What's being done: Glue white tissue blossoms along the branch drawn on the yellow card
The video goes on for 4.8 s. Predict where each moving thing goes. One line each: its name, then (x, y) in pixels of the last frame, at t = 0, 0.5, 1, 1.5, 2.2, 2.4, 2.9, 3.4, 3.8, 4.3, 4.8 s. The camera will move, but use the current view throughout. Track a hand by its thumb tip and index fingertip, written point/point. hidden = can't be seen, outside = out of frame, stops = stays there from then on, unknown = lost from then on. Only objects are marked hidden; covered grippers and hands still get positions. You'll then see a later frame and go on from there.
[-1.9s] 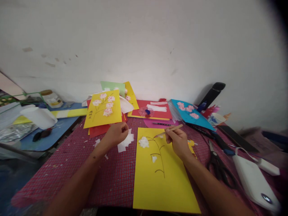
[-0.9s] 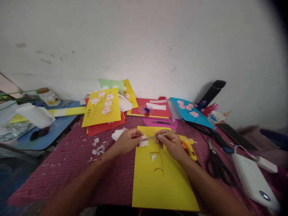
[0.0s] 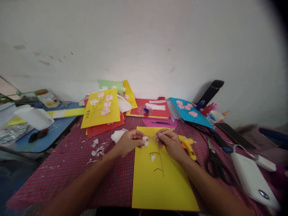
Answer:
tan craft tweezers: (160, 134) (160, 135) (159, 136) (160, 136) (159, 138) (159, 137) (159, 137) (159, 137) (159, 138) (166, 132) (165, 132)
small white tissue piece: (145, 140) (145, 140) (147, 145) (148, 146) (148, 147) (148, 147) (149, 146) (148, 146) (148, 147) (154, 154) (152, 152)
left hand: (146, 142)/(144, 137) (147, 142)/(144, 138) (149, 145)/(147, 141) (150, 148)/(149, 143) (150, 148)/(150, 145) (148, 148)/(150, 145) (151, 148)/(150, 145) (150, 148)/(148, 149) (151, 148)/(148, 148) (154, 157)/(156, 159) (149, 146)/(154, 146)
right hand: (159, 134)/(157, 135) (158, 136)/(157, 137) (157, 137)/(156, 137) (156, 139)/(157, 143) (155, 138)/(158, 143) (156, 136)/(157, 140) (157, 134)/(158, 138) (156, 139)/(157, 144) (161, 134)/(162, 138) (164, 129)/(165, 134) (164, 130)/(164, 135)

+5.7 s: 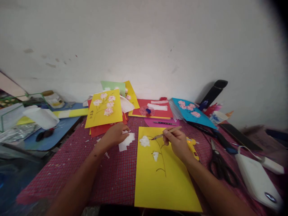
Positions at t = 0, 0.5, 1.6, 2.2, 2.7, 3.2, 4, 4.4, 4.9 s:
tan craft tweezers: (166, 133) (165, 133) (165, 134) (158, 137) (155, 140) stops
left hand: (127, 134)/(129, 133) (129, 136)/(128, 139) unknown
right hand: (164, 131)/(166, 137) (164, 132)/(165, 137) (164, 132)/(166, 138) (158, 138)/(156, 136) (156, 142)/(151, 141) stops

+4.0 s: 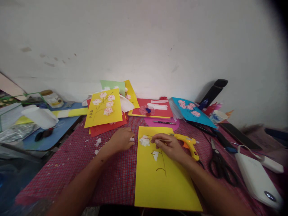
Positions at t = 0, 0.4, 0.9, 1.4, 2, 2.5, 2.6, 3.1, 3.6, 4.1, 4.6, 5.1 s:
tan craft tweezers: (156, 140) (156, 140) (156, 140) (157, 137) (159, 134) (160, 134) (160, 134) (161, 135) (159, 139) stops
small white tissue piece: hidden hidden hidden (136, 131) (144, 139) (145, 141) (146, 140) (146, 142) (147, 147) (148, 151) (148, 154) (148, 150)
left hand: (134, 141)/(132, 140) (133, 137)/(130, 141) (129, 130)/(128, 134) (135, 130)/(135, 129) (144, 140)/(145, 140) (145, 143)/(147, 138) (146, 143)/(147, 138) (147, 145)/(149, 140) (148, 151)/(151, 144) (150, 156)/(154, 148) (149, 157)/(156, 148) (147, 153)/(155, 144)
right hand: (156, 141)/(152, 141) (156, 141)/(152, 141) (156, 142)/(152, 142) (159, 136)/(156, 137) (161, 134)/(158, 136) (161, 132)/(159, 136) (161, 132)/(158, 136) (159, 134)/(158, 138) (158, 138)/(159, 142) (157, 142)/(156, 142) (157, 144)/(156, 144) (157, 141)/(157, 143)

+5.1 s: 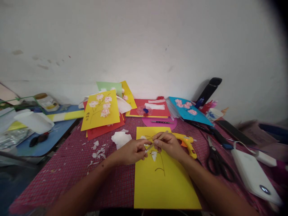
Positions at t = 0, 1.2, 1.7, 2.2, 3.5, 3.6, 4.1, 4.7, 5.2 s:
tan craft tweezers: (156, 140) (158, 136) (158, 136) (158, 137) (159, 136) (159, 135) (166, 132) (163, 134) (161, 135)
small white tissue piece: (146, 151) (147, 143) (147, 142) (147, 144) (146, 143) (146, 143) (149, 147) hidden hidden
left hand: (145, 154)/(153, 145) (148, 147)/(150, 144) (147, 145)/(147, 144) (146, 144)/(145, 147) (145, 144)/(144, 146) (144, 144)/(144, 146) (146, 148)/(147, 151) (128, 131)/(130, 131) (126, 140)/(128, 140)
right hand: (155, 141)/(155, 144) (158, 135)/(157, 135) (158, 135)/(159, 136) (156, 137)/(157, 143) (158, 134)/(159, 138) (159, 134)/(160, 138) (165, 129)/(166, 133) (160, 133)/(161, 135) (158, 135)/(158, 135)

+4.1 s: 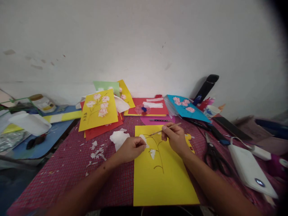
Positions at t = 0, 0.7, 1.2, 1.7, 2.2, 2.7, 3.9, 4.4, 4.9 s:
tan craft tweezers: (164, 130) (161, 132) (159, 133) (159, 133) (156, 134) stops
small white tissue piece: hidden hidden hidden (126, 132) (137, 136) (139, 138) (144, 142) stops
left hand: (145, 146)/(145, 149) (126, 130)/(128, 130) (125, 139)/(127, 139) (127, 131)/(125, 136) (137, 135)/(138, 137) (139, 140)/(142, 139) (145, 142)/(143, 142) (146, 144)/(144, 144) (146, 145)/(144, 147)
right hand: (163, 127)/(164, 131) (158, 131)/(159, 133) (156, 133)/(156, 134) (155, 133)/(156, 134) (156, 135)/(154, 135) (154, 134)/(153, 136) (154, 138)/(153, 137) (153, 136)/(154, 140) (154, 139)/(153, 138)

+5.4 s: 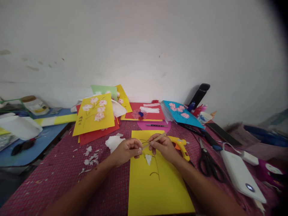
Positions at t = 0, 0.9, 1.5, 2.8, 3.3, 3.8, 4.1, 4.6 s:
tan craft tweezers: (153, 141) (152, 138) (153, 138) (154, 137) (155, 136) (157, 136) (152, 138) (154, 138)
left hand: (143, 151)/(142, 148) (142, 148)/(142, 145) (140, 147)/(141, 143) (140, 146)/(142, 143) (140, 145)/(142, 142) (141, 146)/(141, 142) (143, 148)/(144, 145) (142, 146)/(142, 144)
right hand: (150, 142)/(150, 142) (153, 138)/(153, 141) (153, 135)/(154, 142) (155, 135)/(154, 140) (156, 133)/(155, 137) (159, 132)/(157, 135) (154, 137)/(153, 140) (156, 135)/(153, 138)

